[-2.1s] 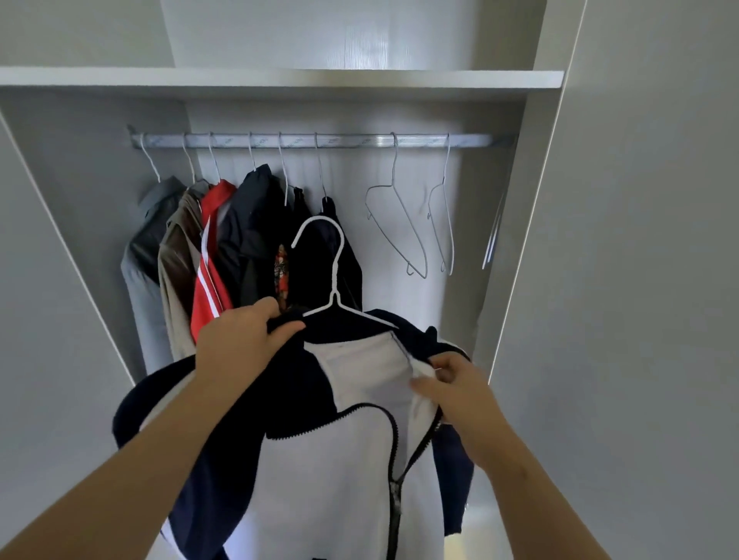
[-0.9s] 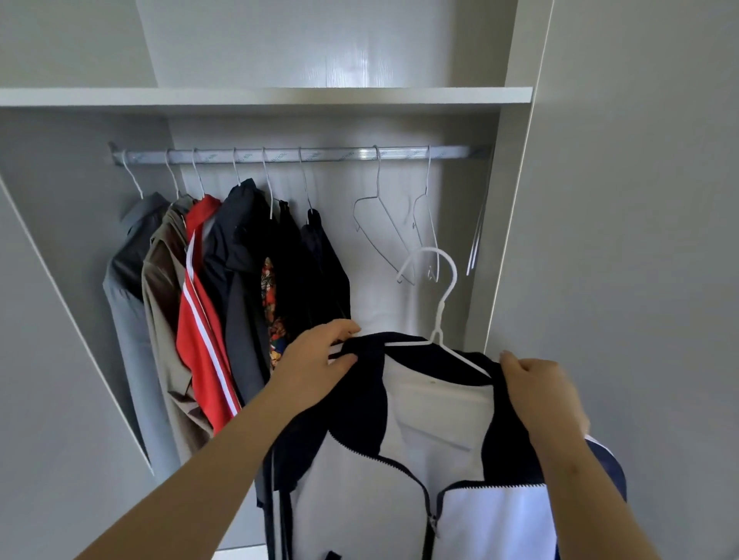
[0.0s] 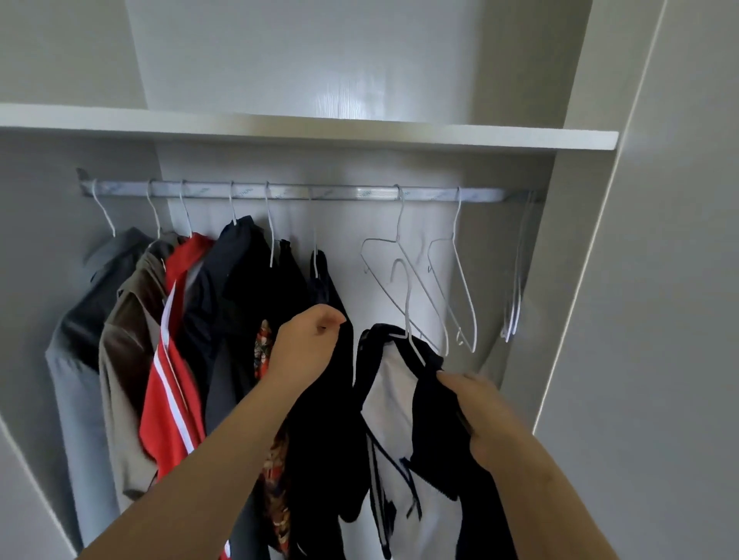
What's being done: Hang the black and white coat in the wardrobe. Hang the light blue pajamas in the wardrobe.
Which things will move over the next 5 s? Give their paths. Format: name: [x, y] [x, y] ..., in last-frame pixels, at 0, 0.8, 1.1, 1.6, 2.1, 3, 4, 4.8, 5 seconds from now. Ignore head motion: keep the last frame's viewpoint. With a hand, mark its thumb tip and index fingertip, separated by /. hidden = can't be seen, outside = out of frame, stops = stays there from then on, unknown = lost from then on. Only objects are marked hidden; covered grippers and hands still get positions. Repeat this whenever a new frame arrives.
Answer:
black and white coat: [416, 456] [351, 297] [340, 287] [333, 308] [323, 323] [343, 444] hidden hidden hidden
white wire hanger: [408, 335] [355, 222] [355, 208] [341, 230] [332, 228] hidden hidden hidden hidden
left hand: [333, 320]/[348, 318] [328, 274]/[327, 271] [328, 276]/[325, 273] [321, 275]/[319, 272] [322, 277]/[325, 271] outside unknown
right hand: [431, 376]/[433, 389] [366, 251]/[366, 257] [365, 238]/[365, 245] [349, 257]/[349, 262] [343, 279]/[342, 281] outside unknown

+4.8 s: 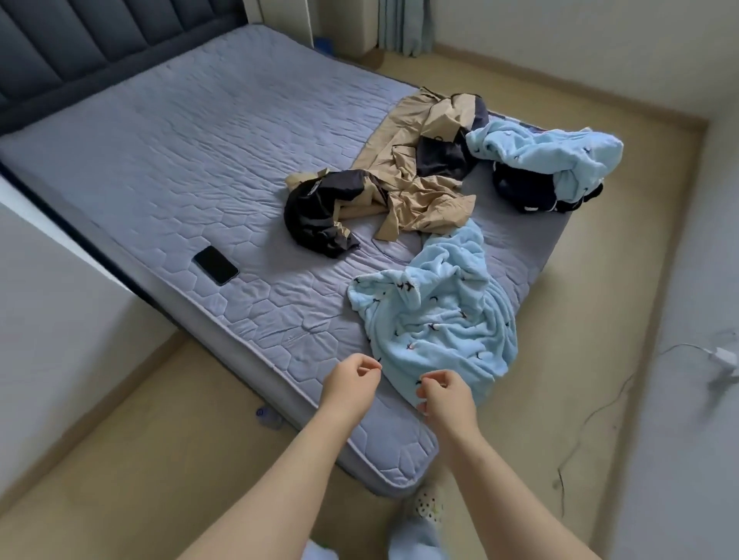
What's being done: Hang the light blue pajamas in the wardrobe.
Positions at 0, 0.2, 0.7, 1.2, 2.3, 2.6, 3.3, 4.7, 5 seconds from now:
light blue pajama top: [439, 318] [439, 318] [439, 318] [437, 320] [427, 290] [366, 367] [82, 355] outside outside
left hand: [372, 368]/[382, 368] [373, 351]/[381, 352] [362, 318]/[371, 316] [409, 296]/[414, 291] [329, 285]/[328, 287] [242, 340]/[244, 348] outside unknown
right hand: [425, 385]/[418, 382] [422, 362]/[415, 359] [431, 309]/[426, 309] [468, 275]/[464, 276] [379, 299]/[363, 260] [304, 347]/[310, 339] outside unknown

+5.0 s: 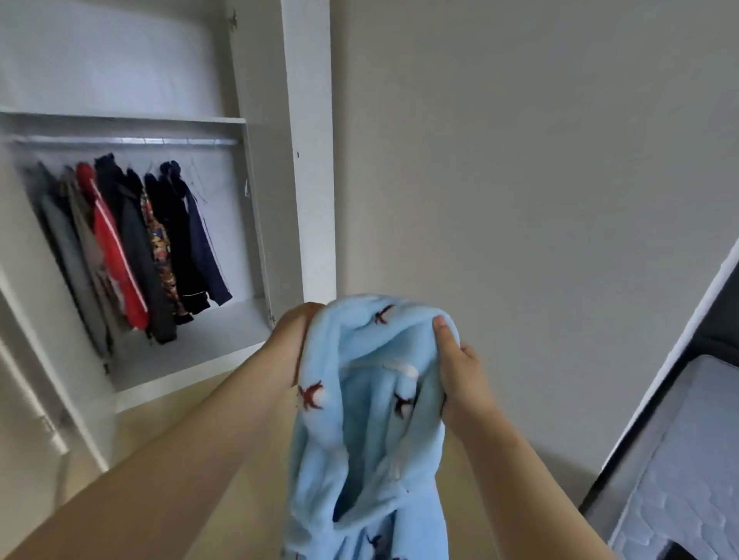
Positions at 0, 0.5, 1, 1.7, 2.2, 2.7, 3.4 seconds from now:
light blue pajama top: [369, 427] [305, 399] [202, 352] [154, 287] [174, 269] [171, 232] [171, 202]
left hand: [323, 317]/[332, 320] [300, 351]/[310, 323] [189, 271]/[193, 274] [140, 230]/[137, 222] [137, 232]/[131, 239] [152, 215]/[154, 223] [149, 173]/[151, 177]
right hand: [429, 317]/[407, 332] [315, 289]/[301, 309] [239, 263]/[231, 275] [183, 275]/[182, 274] [191, 235]/[188, 227] [182, 216]/[180, 207] [189, 183]/[183, 177]

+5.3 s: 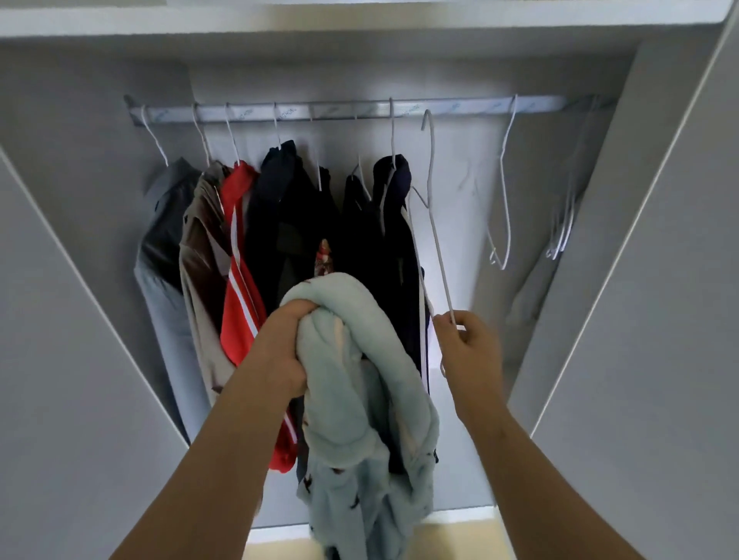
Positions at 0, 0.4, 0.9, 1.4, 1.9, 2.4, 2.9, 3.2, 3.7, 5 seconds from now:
light blue pajama top: [364, 416] [364, 475] [454, 485] [417, 488] [318, 463] [343, 519] [414, 534] [412, 477] [392, 447] [369, 501]
white wire hanger: [431, 248] [486, 273] [558, 321] [574, 386] [542, 436] [478, 462] [544, 414] [562, 394] [533, 411] [515, 229]
left hand: [325, 307]/[332, 307] [341, 341]/[346, 334] [452, 315]/[474, 331] [408, 335]/[392, 342] [317, 282]/[311, 282] [376, 340]/[401, 323] [428, 325]/[413, 296] [351, 293]/[331, 279] [317, 175]/[303, 186] [455, 186]/[390, 207]
right hand: [438, 317]/[433, 330] [511, 418]/[542, 464] [555, 413]/[599, 456] [637, 365]/[631, 436] [585, 406]/[643, 498] [493, 425]/[553, 500] [527, 396]/[564, 466] [550, 377]/[599, 447] [535, 367]/[603, 454] [466, 409]/[486, 368]

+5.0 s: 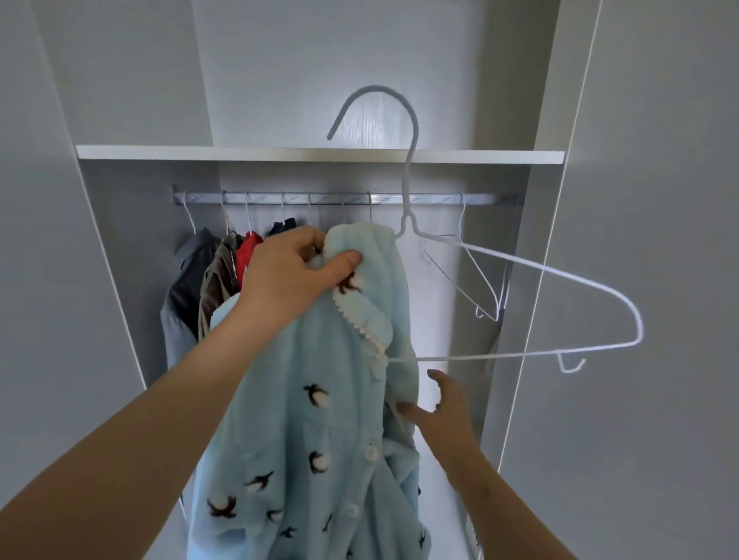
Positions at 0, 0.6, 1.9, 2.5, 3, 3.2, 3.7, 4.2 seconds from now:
light blue pajama top: [318, 410] [315, 430] [318, 456] [350, 449] [356, 444] [362, 455] [391, 476] [407, 481]
white wire hanger: [416, 277] [346, 303] [334, 347] [343, 303] [350, 291] [380, 312] [403, 373] [421, 370]
left hand: [361, 252]/[338, 261] [276, 286]/[260, 300] [323, 343]/[300, 338] [357, 333]/[328, 354] [364, 336]/[334, 343] [379, 364]/[354, 360] [356, 386]/[354, 376] [400, 361]/[378, 379]
right hand: [398, 400]/[415, 375] [444, 373]/[426, 363] [451, 376]/[467, 375] [393, 405]/[378, 381] [438, 370]/[439, 380] [411, 386]/[417, 398] [444, 389]/[446, 408] [459, 382]/[459, 400]

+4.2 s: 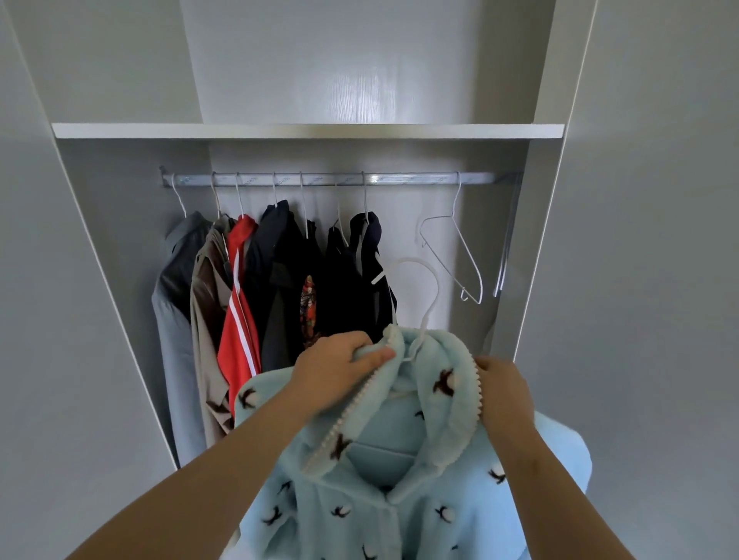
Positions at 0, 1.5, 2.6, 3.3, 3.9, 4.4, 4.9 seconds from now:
light blue pajama top: [398, 462] [528, 427] [404, 257] [391, 270] [386, 284] [397, 322] [397, 322]
white wire hanger: [413, 352] [546, 325] [399, 182] [381, 200] [374, 197] [384, 200] hidden
left hand: [391, 343]/[369, 362] [435, 325]/[441, 320] [370, 242]/[372, 234] [368, 238]/[366, 233] [360, 263]/[366, 256] [366, 353]/[373, 340] [461, 532]/[472, 530]
right hand: [452, 364]/[452, 382] [526, 366]/[514, 368] [403, 208]/[396, 206] [390, 223]/[389, 226] [383, 276]/[382, 277] [402, 367]/[394, 359] outside

